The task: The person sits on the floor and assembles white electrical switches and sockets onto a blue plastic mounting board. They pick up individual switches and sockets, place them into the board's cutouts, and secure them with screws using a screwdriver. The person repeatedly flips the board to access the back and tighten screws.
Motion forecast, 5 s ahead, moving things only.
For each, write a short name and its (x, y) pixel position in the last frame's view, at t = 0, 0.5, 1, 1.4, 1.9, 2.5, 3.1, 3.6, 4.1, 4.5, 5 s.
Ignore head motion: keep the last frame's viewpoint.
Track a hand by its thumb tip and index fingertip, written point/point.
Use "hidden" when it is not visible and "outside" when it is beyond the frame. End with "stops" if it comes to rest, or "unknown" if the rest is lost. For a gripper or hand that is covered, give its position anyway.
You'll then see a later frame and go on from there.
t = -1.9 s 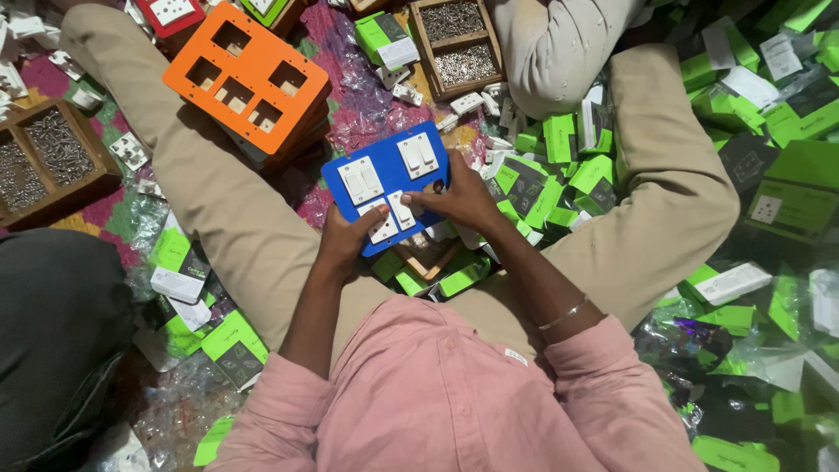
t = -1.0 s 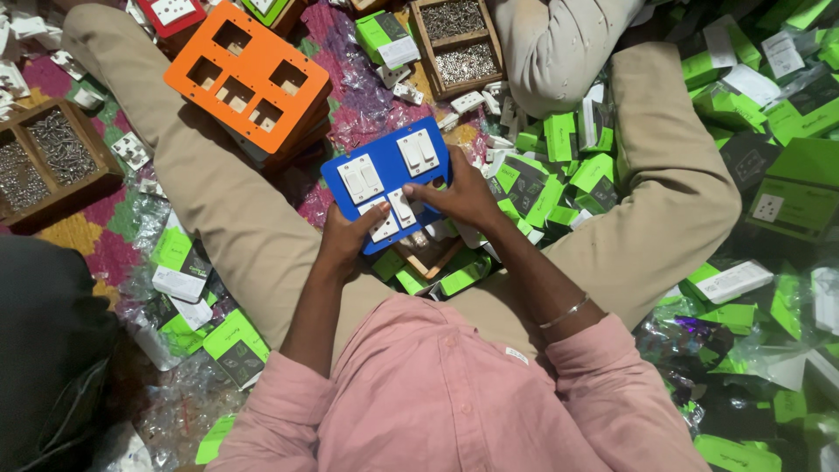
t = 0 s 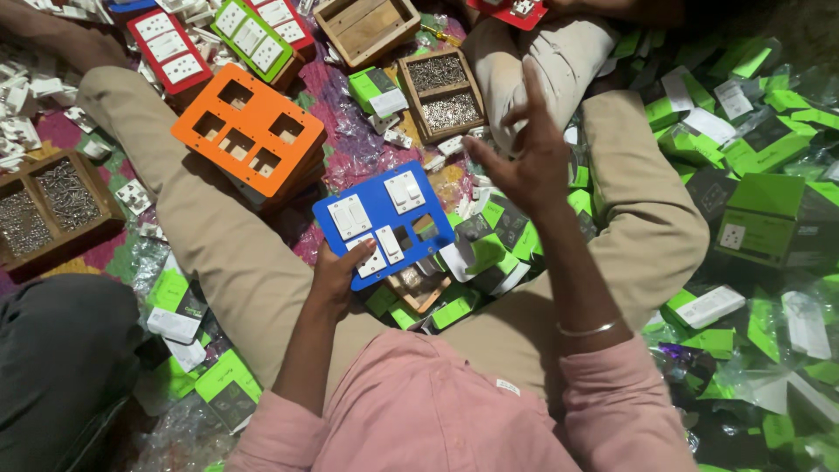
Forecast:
right hand: (467, 145)/(535, 68) (487, 180)/(502, 143) (448, 191)/(458, 165) (429, 212)/(434, 204) (519, 83)/(527, 31) (469, 222)/(459, 181) (467, 183)/(473, 176) (468, 183)/(472, 178) (464, 188)/(469, 180) stops

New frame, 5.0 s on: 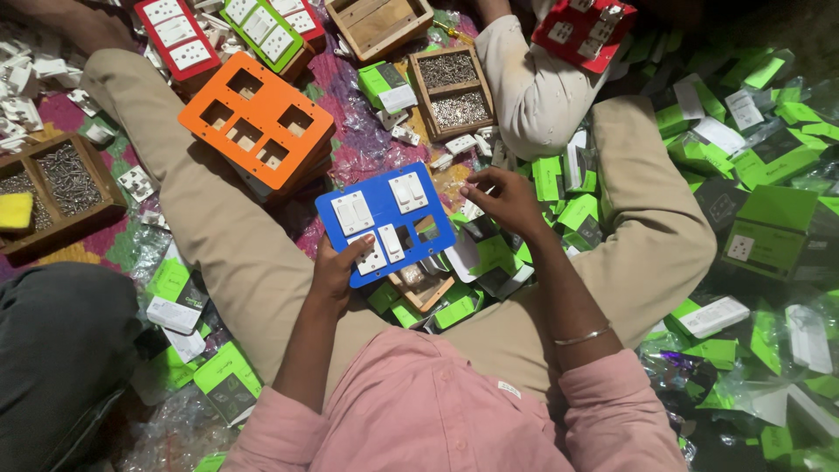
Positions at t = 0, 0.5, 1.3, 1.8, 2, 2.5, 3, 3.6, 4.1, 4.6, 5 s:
blue switch mounting board: (385, 223) (385, 225) (384, 225) (383, 226) (384, 228) (381, 234) (373, 249) (368, 274) (361, 282) stops
left hand: (371, 240)/(366, 220) (371, 240)/(366, 220) (371, 240)/(365, 221) (369, 243)/(365, 225) (367, 246)/(361, 225) (366, 251)/(360, 234) (357, 270)/(352, 252) (350, 294)/(342, 276) (346, 299)/(344, 283) stops
right hand: (463, 191)/(469, 182) (464, 192)/(469, 183) (464, 192)/(470, 183) (559, 69)/(554, 39) unknown

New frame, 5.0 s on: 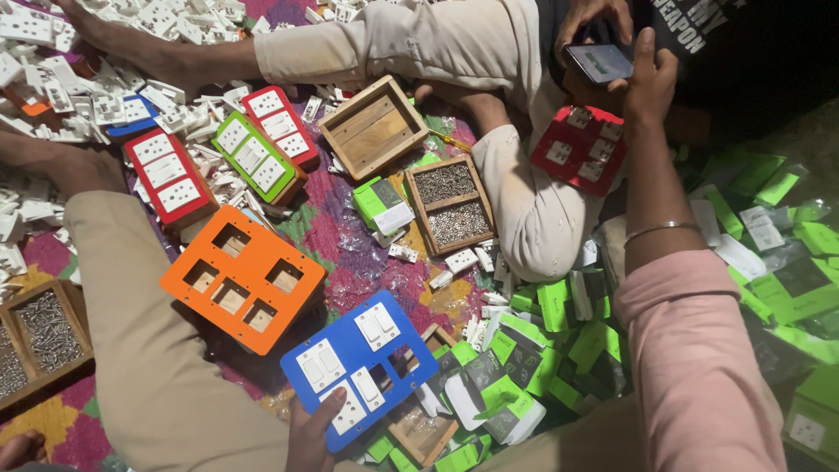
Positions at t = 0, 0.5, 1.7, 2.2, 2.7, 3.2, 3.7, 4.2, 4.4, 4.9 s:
right hand: (653, 14)/(649, 32) (686, 26)/(666, 33) (683, 30)/(656, 40) (678, 32)/(653, 43) (675, 31)/(649, 41) (672, 34)/(651, 43) (666, 33)/(652, 40) (654, 23)/(636, 44) (663, 24)/(640, 40) (667, 24)/(640, 35)

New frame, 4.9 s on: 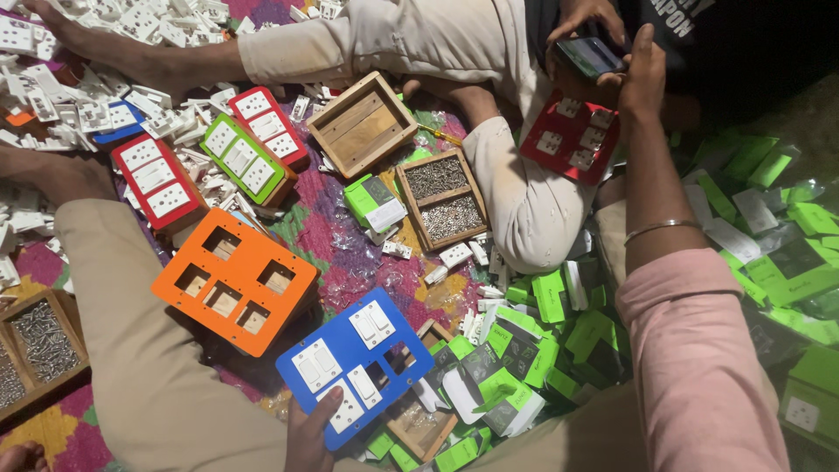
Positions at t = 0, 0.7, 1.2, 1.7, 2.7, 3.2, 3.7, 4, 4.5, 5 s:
blue switch mounting board: (355, 367) (355, 362) (366, 339) (389, 316) (250, 334) (241, 344) (240, 345) (280, 330) (336, 315) (338, 310)
white rocker switch: (435, 274) (435, 274) (435, 274) (435, 274) (435, 274) (435, 274) (442, 268) (451, 271) (484, 283) (503, 273)
left hand: (339, 391)/(336, 367) (339, 386)/(338, 364) (349, 364)/(340, 340) (378, 347)/(368, 324) (229, 400)/(219, 363) (219, 412)/(211, 368) (219, 408)/(201, 368) (257, 387)/(248, 352) (316, 349)/(306, 322) (317, 345)/(306, 320)
right hand: (655, 8)/(629, 20) (674, 35)/(654, 35) (579, 123)/(577, 123) (435, 287)/(433, 256) (451, 248)/(456, 242) (439, 295)/(441, 290) (477, 255)/(469, 248) (467, 261)/(468, 248) (498, 256)/(512, 239) (508, 240)/(528, 221)

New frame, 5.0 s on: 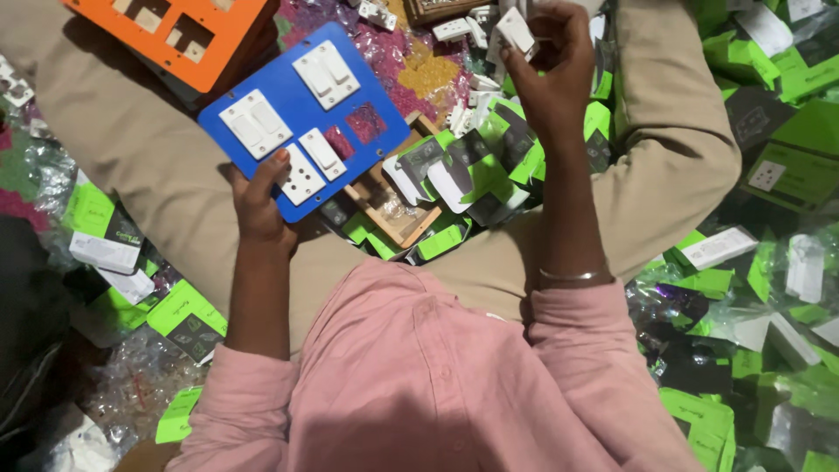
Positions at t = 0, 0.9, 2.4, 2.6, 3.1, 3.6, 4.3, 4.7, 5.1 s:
blue switch mounting board: (304, 121) (323, 123) (362, 152) (363, 151) (367, 154) (361, 145) (388, 113) (371, 124) (313, 124)
white rocker switch: (516, 33) (468, 80) (362, 187) (365, 186) (367, 191) (370, 180) (376, 157) (366, 165) (326, 153)
left hand: (282, 155)/(266, 131) (301, 156)/(287, 130) (336, 169)/(329, 139) (336, 167)/(333, 138) (341, 169)/(336, 136) (331, 162)/(328, 129) (385, 182)/(386, 148) (385, 178)/(393, 153) (336, 176)/(338, 152)
right hand: (505, 50)/(533, 23) (472, 99)/(506, 70) (399, 181)/(400, 152) (399, 205)/(388, 156) (403, 207)/(394, 154) (427, 152)/(447, 89) (468, 93)/(449, 115) (451, 104)/(433, 125) (430, 107)/(411, 132)

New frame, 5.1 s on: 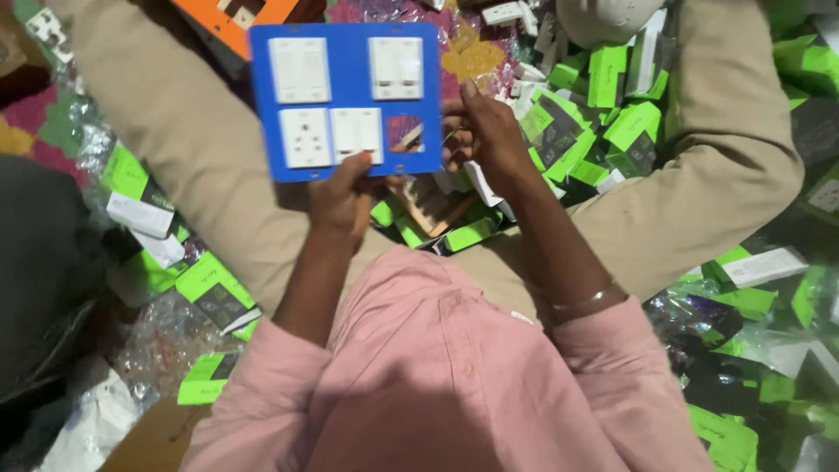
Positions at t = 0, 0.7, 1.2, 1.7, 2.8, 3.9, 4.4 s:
blue switch mounting board: (346, 101) (328, 165) (337, 165) (380, 121) (411, 102) stops
white rocker switch: (370, 134) (350, 189) (358, 188) (395, 156) (423, 143) stops
left hand: (365, 155)/(369, 132) (351, 210)/(344, 179) (356, 209)/(351, 178) (387, 184)/(381, 155) (424, 169)/(429, 164) stops
right hand: (467, 92)/(445, 117) outside outside (489, 56)/(498, 38) (438, 141)/(428, 127) (430, 135)/(432, 129) (432, 134)/(430, 129)

